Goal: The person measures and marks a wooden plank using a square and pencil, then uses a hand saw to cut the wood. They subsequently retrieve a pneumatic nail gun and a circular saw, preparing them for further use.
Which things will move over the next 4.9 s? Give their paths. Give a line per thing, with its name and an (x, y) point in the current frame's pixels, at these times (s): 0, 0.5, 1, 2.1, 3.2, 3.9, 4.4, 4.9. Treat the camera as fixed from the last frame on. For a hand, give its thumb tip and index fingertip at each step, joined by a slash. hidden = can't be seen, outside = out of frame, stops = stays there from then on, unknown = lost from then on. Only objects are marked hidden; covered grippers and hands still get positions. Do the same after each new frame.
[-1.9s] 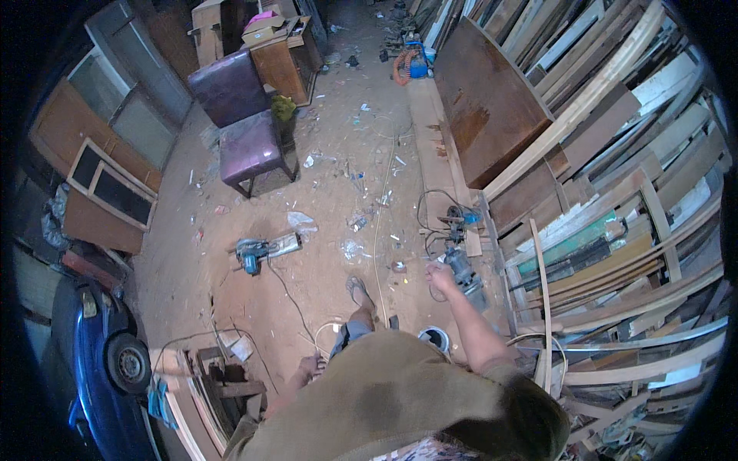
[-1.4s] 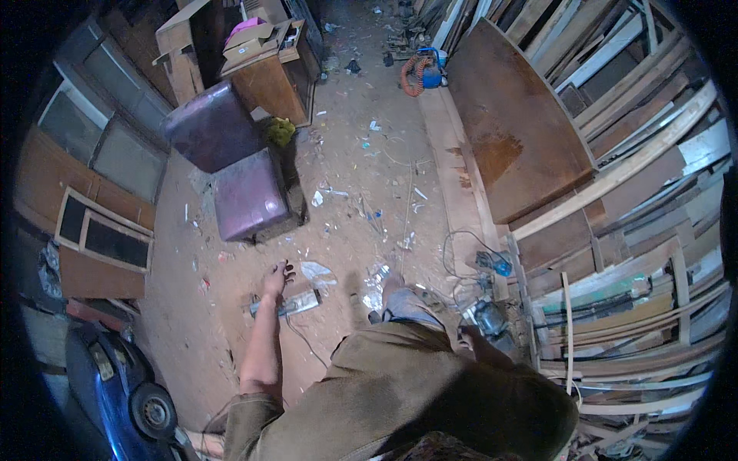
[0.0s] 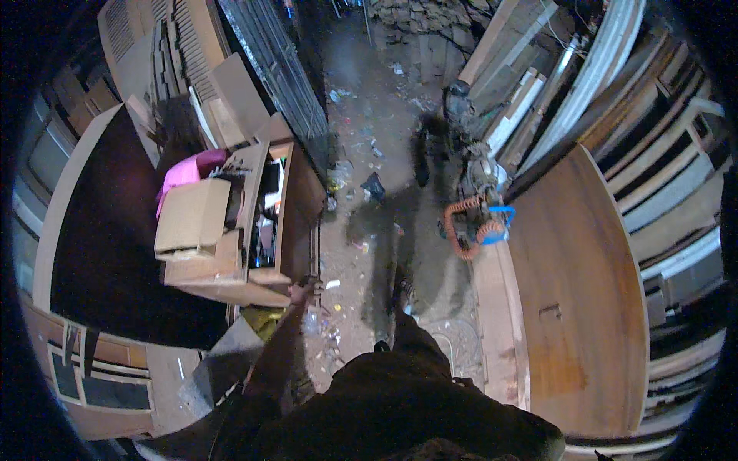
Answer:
dusty mortising machine with green lever: (457, 118) (457, 118) (457, 118) (457, 118) (475, 93) (468, 96) stops
short wooden block: hidden hidden hidden (456, 107) (471, 119) (437, 90) (458, 43) hidden
left hand: (315, 277)/(319, 276) (359, 256)/(359, 260) (360, 136)/(360, 138) (384, 95)/(384, 99) (471, 124)/(477, 122) (430, 95)/(433, 91) (446, 50)/(450, 44) (441, 86)/(449, 82)
right hand: (454, 366)/(452, 369) (472, 179)/(470, 180) (438, 175)/(437, 178) (454, 137)/(453, 141) (480, 94)/(484, 99) (481, 97)/(486, 103) (480, 103)/(485, 108) (479, 99)/(484, 102)

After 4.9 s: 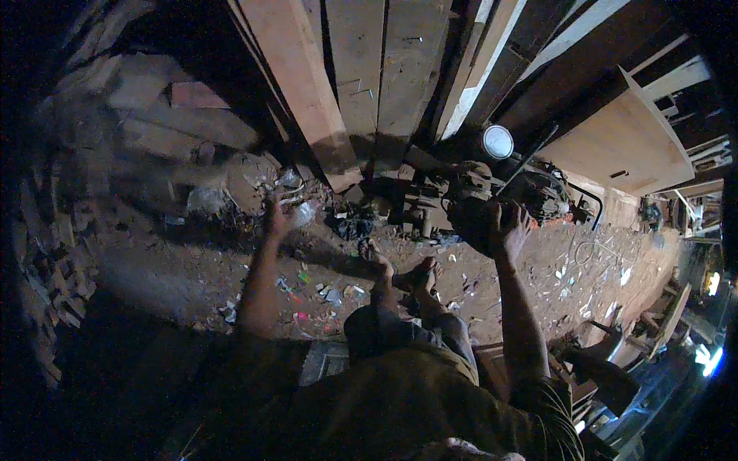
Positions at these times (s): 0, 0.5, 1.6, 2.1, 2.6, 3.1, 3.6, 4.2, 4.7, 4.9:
dusty mortising machine with green lever: (464, 207) (466, 204) (471, 209) (460, 201) (459, 203) (462, 202) (460, 193) (469, 205) (482, 225) (489, 221)
long thick wooden beam: (406, 81) (406, 81) (402, 82) (379, 181) (200, 175) (171, 104) (217, 86) hidden hidden hidden
left hand: (294, 211)/(275, 187) (340, 225)/(332, 211) (430, 68)/(418, 37) (365, 201)/(343, 164) (144, 179)/(130, 171) (129, 83)/(117, 91) (164, 44)/(168, 45) (294, 197)/(290, 195) (452, 249)/(439, 232) (508, 224)/(503, 203)
right hand: (498, 208)/(511, 202) (490, 208)/(505, 200) (493, 211)/(505, 205) (495, 205)/(508, 200) (502, 207)/(516, 201) (504, 211)/(514, 207) (491, 199)/(504, 193) (491, 205)/(504, 202) (492, 280)/(501, 269) (491, 312)/(495, 307)

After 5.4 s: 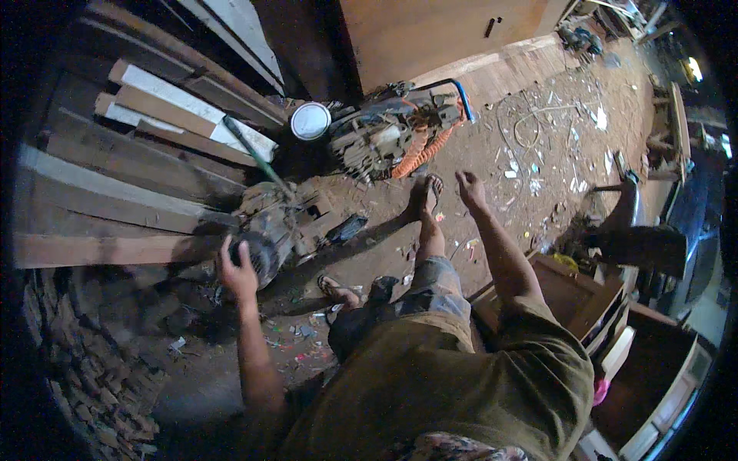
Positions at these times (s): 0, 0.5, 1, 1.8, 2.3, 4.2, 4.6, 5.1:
silver spray gun: hidden (403, 80) (403, 80) (436, 71) (523, 132) (598, 370) (574, 408) (555, 398)
orange coiled air hose: (420, 154) (420, 154) (420, 154) (462, 107) (463, 143) (590, 180) (589, 175) (607, 235)
left hand: (244, 245)/(230, 237) (226, 271)/(214, 269) (389, 90)/(380, 88) (448, 110)/(430, 104) (506, 184)/(494, 175) (577, 48)/(571, 51) (585, 73)/(578, 75) (624, 144)/(618, 143)
right hand: (458, 172)/(463, 174) (456, 93)/(452, 104) (458, 96)/(454, 100) (458, 92)/(455, 100) (529, 137)/(516, 136) (589, 371)/(587, 375) (571, 406)/(566, 407) (558, 397)/(551, 396)

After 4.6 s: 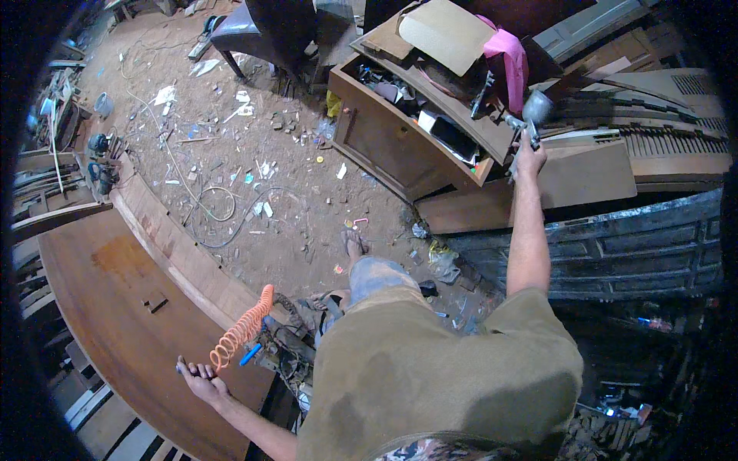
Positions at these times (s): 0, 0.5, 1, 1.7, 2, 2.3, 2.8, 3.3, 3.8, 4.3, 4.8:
silver spray gun: (527, 127) (508, 112) (512, 106) (501, 110) stops
orange coiled air hose: (248, 323) (276, 280) (265, 278) (272, 302) (279, 290) (260, 289) (284, 271) (285, 276) (281, 281) (289, 304) (301, 281)
wooden cabinet drawer: (409, 124) (409, 124) (409, 124) (420, 121) (425, 118) (421, 113) stops
wooden cabinet door: (383, 150) (383, 150) (383, 150) (383, 150) (383, 150) (383, 150) (399, 132) (389, 163) (402, 226) (397, 216) (397, 216)
left hand: (178, 366)/(179, 356) (187, 306)/(190, 301) (199, 320)/(201, 315) (215, 348)/(217, 343) (214, 340)/(217, 336) (220, 344)/(223, 339) (254, 343)/(258, 344) (269, 336)/(274, 336) (264, 355)/(269, 354) (256, 348)/(261, 347) (251, 325)/(257, 322)
right hand: (523, 130)/(524, 132) (505, 108)/(503, 114) (505, 111)/(504, 117) (417, 121)/(416, 131) (422, 113)/(422, 127) (412, 118)/(416, 127) (352, 113)/(354, 119) (329, 152)/(329, 161) (362, 272)/(361, 262) (425, 234)/(430, 235) (511, 80)/(521, 78)

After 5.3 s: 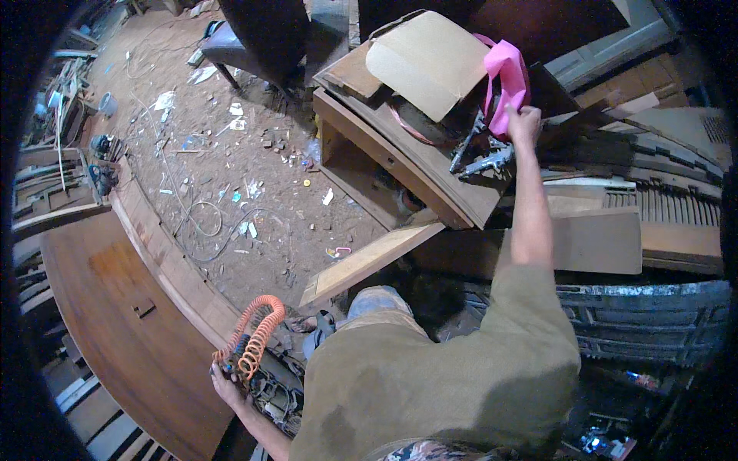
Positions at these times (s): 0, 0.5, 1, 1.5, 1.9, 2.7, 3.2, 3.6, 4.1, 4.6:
dark paint-stained spray gun: (468, 138) (496, 119) (489, 130) (437, 160) (471, 110) (174, 180) (92, 343) (97, 362) (101, 366) (121, 355)
orange coiled air hose: (265, 320) (263, 338) (240, 335) (239, 352) (244, 355) (216, 338) (181, 389) (195, 403) (198, 411) (207, 409)
left hand: (215, 362)/(219, 356) (210, 372)/(209, 366) (203, 365)/(205, 355) (202, 373)/(206, 365) (200, 380)/(199, 364) (192, 332)/(202, 313) (182, 373)/(189, 357) (190, 372)/(199, 363) (172, 377)/(188, 367) (185, 378)/(186, 369)
right hand: (510, 104)/(524, 112) (493, 103)/(496, 109) (508, 107)/(500, 110) (477, 137)/(460, 140) (478, 109)/(490, 106) (250, 144)/(235, 135) (126, 292)/(113, 293) (122, 331)/(118, 330) (116, 340)/(116, 341) (132, 329)/(129, 324)

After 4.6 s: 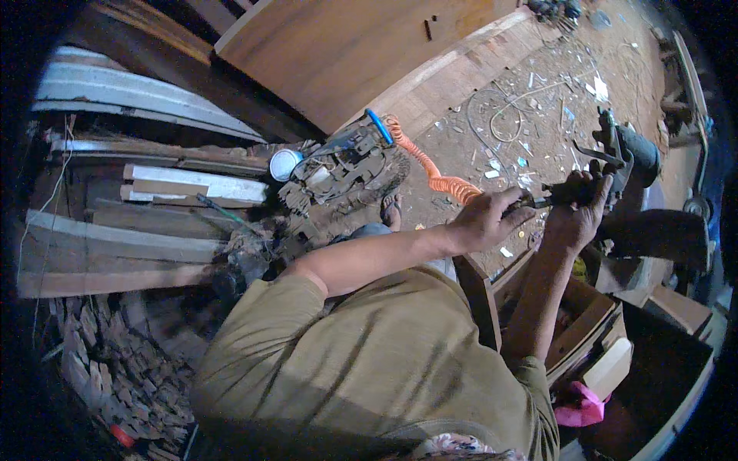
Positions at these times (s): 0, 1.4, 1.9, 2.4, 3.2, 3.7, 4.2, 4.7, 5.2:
dark paint-stained spray gun: (605, 167) (361, 98) (413, 123) (407, 90) outside outside (242, 5) (246, 2) outside
orange coiled air hose: (436, 179) (415, 195) (457, 203) (436, 199) (435, 30) (368, 0) (353, 48) (364, 45) (363, 45)
wooden cabinet door: (479, 300) (516, 303) (541, 297) (521, 287) stops
left hand: (531, 212)/(524, 203) (339, 141)/(340, 157) (405, 174)/(406, 191) (424, 151)/(422, 158) (354, 132)/(354, 134) (411, 261)/(402, 265) (450, 255)/(452, 259) stops
right hand: (603, 185)/(596, 166) (509, 257)/(510, 264) (537, 256)/(540, 255) (502, 181)/(499, 176) outside outside outside stops

